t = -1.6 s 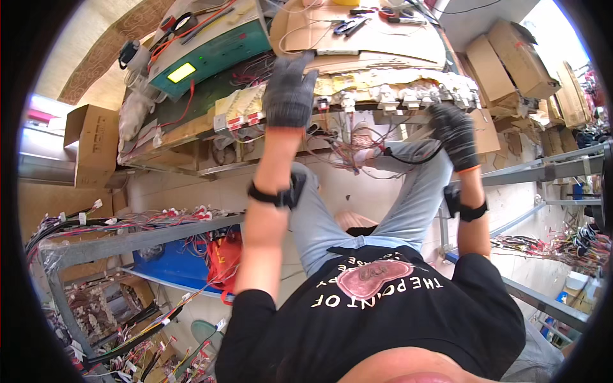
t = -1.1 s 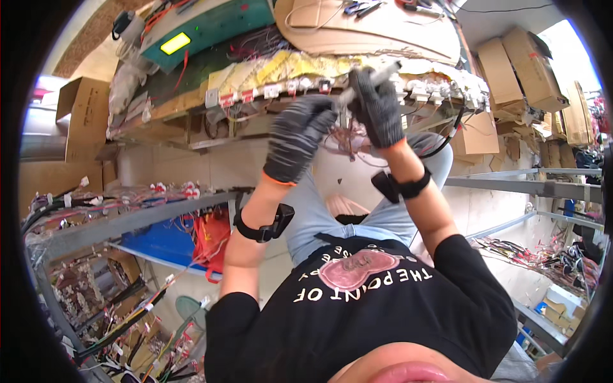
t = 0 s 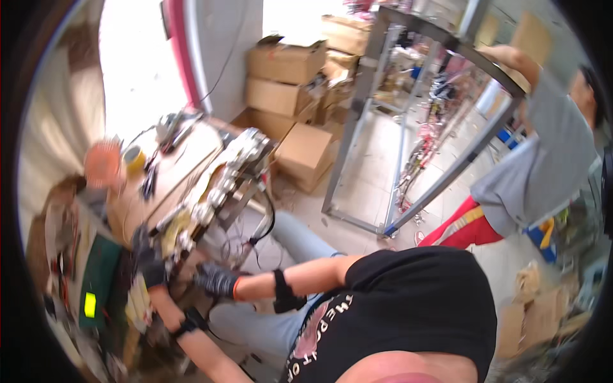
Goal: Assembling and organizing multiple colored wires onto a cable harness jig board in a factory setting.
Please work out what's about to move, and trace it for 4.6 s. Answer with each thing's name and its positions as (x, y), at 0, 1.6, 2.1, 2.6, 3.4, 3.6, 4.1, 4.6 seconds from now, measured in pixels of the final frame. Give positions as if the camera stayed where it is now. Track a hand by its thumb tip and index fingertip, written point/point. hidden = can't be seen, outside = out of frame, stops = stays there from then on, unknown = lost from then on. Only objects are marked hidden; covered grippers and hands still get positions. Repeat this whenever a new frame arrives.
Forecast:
white marker with black cap: (165, 219) (165, 197) stops
multicolored wire harness: (230, 251) (227, 305) (278, 286) (308, 272) (320, 268) (319, 269) (333, 248) (407, 88)
left hand: (148, 244)/(141, 233) (262, 359)/(244, 364) (305, 309)/(287, 296) (339, 318)/(332, 296) (313, 326)/(303, 330) (308, 323)/(299, 328) (353, 279)/(344, 271) (380, 38)/(386, 34)
right hand: (188, 278)/(191, 275) (224, 144)/(227, 136) (258, 186)/(246, 187) (269, 224)/(276, 232) (278, 154)/(285, 150) (261, 162)/(266, 149) (285, 181)/(282, 172) (439, 203)/(415, 197)

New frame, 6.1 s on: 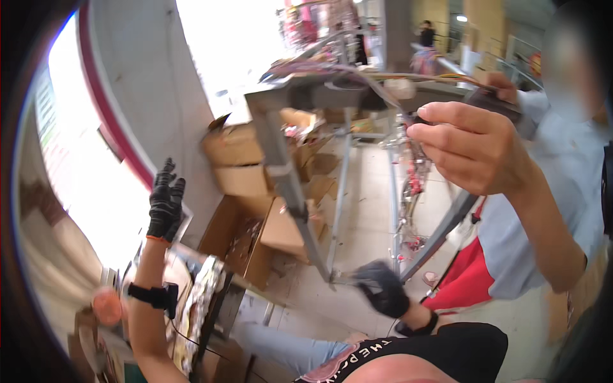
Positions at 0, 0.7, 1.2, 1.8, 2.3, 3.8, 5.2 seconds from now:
multicolored wire harness: hidden hidden hidden outside (209, 366) (304, 370) outside
right hand: (377, 281)/(377, 260) (274, 374)/(258, 372) (281, 367)/(267, 360) outside (228, 342)/(233, 352) (314, 291)/(318, 293) outside

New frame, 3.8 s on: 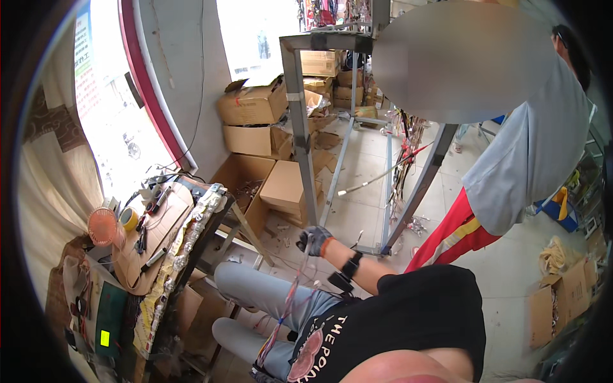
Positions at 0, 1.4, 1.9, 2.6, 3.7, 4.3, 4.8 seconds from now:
multicolored wire harness: (285, 308) outside outside outside (221, 377) (221, 375) (226, 373)
left hand: (210, 365)/(214, 372) outside outside outside (216, 370)/(217, 360) (214, 369)/(214, 361) (219, 369)/(215, 365)
right hand: (300, 229)/(304, 231) (185, 361)/(178, 360) (163, 351)/(164, 354) (176, 345)/(170, 347) (164, 339)/(166, 339) (167, 335)/(166, 332) (169, 336)/(174, 333)

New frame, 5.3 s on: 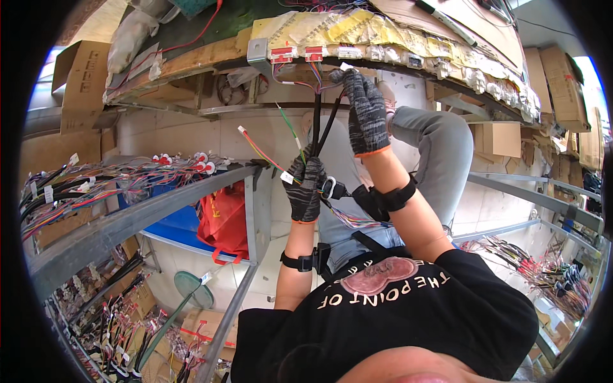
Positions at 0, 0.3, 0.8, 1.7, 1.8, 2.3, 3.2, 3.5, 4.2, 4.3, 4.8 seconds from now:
multicolored wire harness: (326, 187) (326, 183) (330, 184) (361, 133) (365, 128) (361, 143) (389, 159) (388, 156) (391, 205) (396, 205) (408, 213)
left hand: (314, 162)/(313, 149) (315, 159)/(314, 148) (317, 159)/(317, 148) (295, 143)/(300, 136) (298, 136)/(305, 129) (304, 101)/(314, 96) (379, 120)/(391, 123) (350, 132)/(357, 122) (394, 219)/(392, 205) (401, 222)/(396, 209) (402, 217)/(396, 210)
right hand: (351, 78)/(341, 70) (357, 71)/(340, 74) (355, 67)/(350, 66) (372, 72)/(365, 73) (373, 72)/(366, 74) (373, 72)/(367, 71) (396, 88)/(388, 90) (404, 73)/(393, 75) (490, 162)/(489, 159) (495, 174)/(495, 173) (445, 224)/(454, 221)

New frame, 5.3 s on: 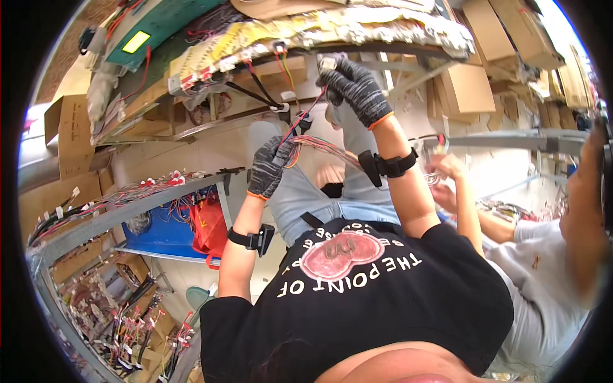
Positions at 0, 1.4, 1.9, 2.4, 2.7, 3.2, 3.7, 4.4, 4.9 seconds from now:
multicolored wire harness: (306, 140) (299, 119) (328, 132) (353, 125) (353, 130) (360, 94) (357, 81) (347, 112) (367, 84)
left hand: (288, 145)/(289, 146) (223, 111)/(210, 102) (357, 147)/(358, 140) (352, 128)/(359, 115) (352, 112)/(361, 130) (357, 68)/(373, 89) (354, 51)/(378, 73) (353, 46)/(362, 60) (386, 76)/(385, 45)
right hand: (327, 74)/(323, 72) (337, 150)/(322, 138) (308, 167)/(299, 163) (369, 169)/(367, 168) (399, 129)/(395, 133) (391, 81)/(382, 75) (400, 62)/(411, 44) (385, 56)/(396, 47) (397, 85)/(398, 89)

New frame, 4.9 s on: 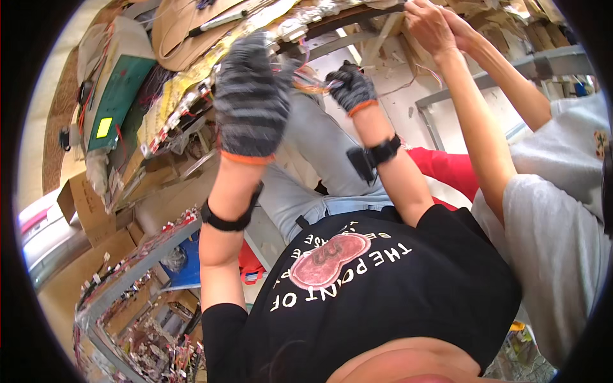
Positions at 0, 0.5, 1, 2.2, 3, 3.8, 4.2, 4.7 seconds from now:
multicolored wire harness: (302, 82) (274, 119) (273, 125) (266, 110) (252, 93) (292, 123) (295, 123) (284, 113)
left hand: (300, 73)/(281, 45) (349, 99)/(333, 83) (352, 101)/(339, 86) (343, 66)/(330, 57) (324, 70)/(332, 66) (353, 100)/(350, 97) (352, 104)/(359, 120) (345, 74)/(339, 50)
right hand: (345, 65)/(348, 69) (365, 111)/(364, 102) (341, 80)/(351, 75) (322, 29)/(326, 26) (375, 47)/(362, 46) (379, 121)/(375, 117) (350, 61)/(330, 62) (339, 32)/(331, 29)

